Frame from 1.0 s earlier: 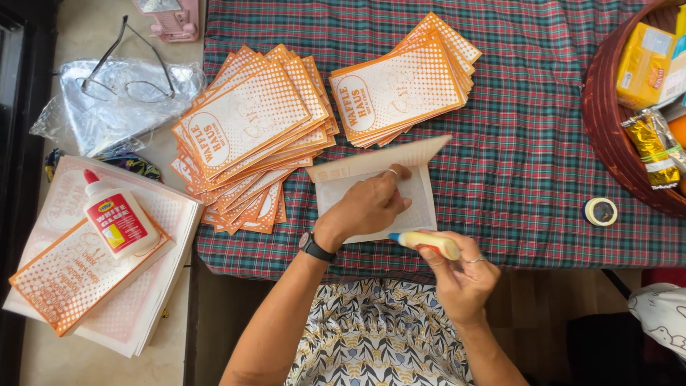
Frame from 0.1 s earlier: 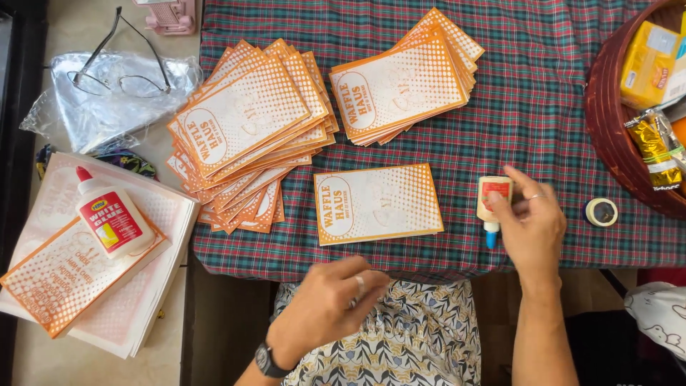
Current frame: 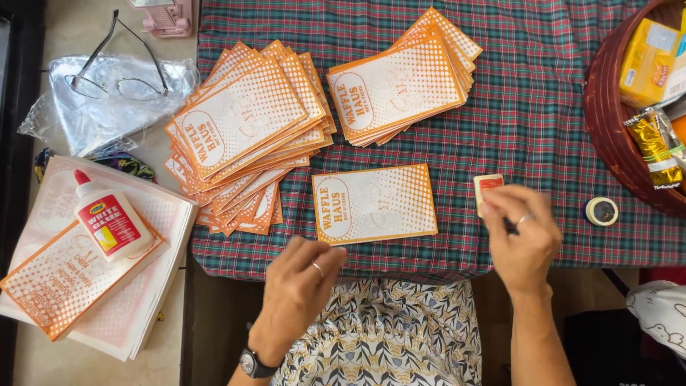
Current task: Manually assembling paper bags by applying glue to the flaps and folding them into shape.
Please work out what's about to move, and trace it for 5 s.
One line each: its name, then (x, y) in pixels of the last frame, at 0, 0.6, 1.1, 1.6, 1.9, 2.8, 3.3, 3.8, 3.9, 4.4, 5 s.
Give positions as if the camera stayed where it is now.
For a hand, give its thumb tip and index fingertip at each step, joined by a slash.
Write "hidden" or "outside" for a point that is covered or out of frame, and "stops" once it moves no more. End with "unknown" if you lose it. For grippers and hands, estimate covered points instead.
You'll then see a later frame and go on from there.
orange and white Waffle Haus paper bag: (374, 204) (372, 202) (372, 201) (372, 200) (373, 201) (369, 202) (388, 240) (392, 263) (393, 264) (389, 216) (369, 224)
left hand: (347, 260)/(345, 257) (329, 250)/(335, 235) (329, 250)/(334, 234) (328, 245)/(332, 233) (331, 245)/(332, 231) (329, 243)/(333, 231) (322, 237)/(321, 227) (319, 254)/(325, 244) (319, 256)/(324, 246) (318, 231)/(330, 226) (336, 273)/(336, 255)
right hand: (482, 202)/(486, 190) (432, 236)/(429, 229) (427, 233)/(427, 229) (425, 230)/(425, 223) (429, 232)/(421, 188) (424, 236)/(419, 221) (446, 236)/(451, 221) (454, 254)/(458, 239) (455, 253)/(457, 242) (455, 241)/(456, 234) (406, 258)/(411, 212)

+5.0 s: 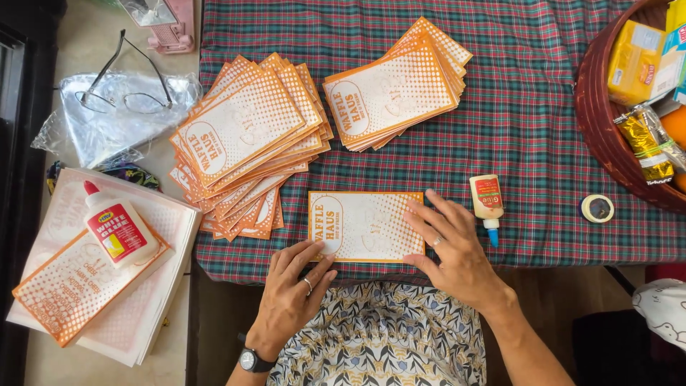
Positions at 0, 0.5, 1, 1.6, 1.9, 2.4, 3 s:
orange and white Waffle Haus paper bag: (366, 226) (368, 227) (365, 224) (366, 223) (366, 225) (366, 263) (261, 127)
orange and white Waffle Haus paper bag: (390, 93) (390, 93) (390, 93) (390, 93) (390, 93) (389, 93) (396, 217)
left hand: (335, 275)/(334, 256) (352, 250)/(330, 262) (336, 222)/(343, 191) (348, 220)/(337, 190) (404, 246)/(367, 189) (364, 285)/(395, 247) (363, 217)/(370, 193)
right hand: (403, 259)/(406, 213) (405, 263)/(415, 199) (406, 259)/(410, 196) (400, 256)/(412, 195) (401, 261)/(411, 194) (440, 130)/(399, 94) (458, 241)/(448, 221)

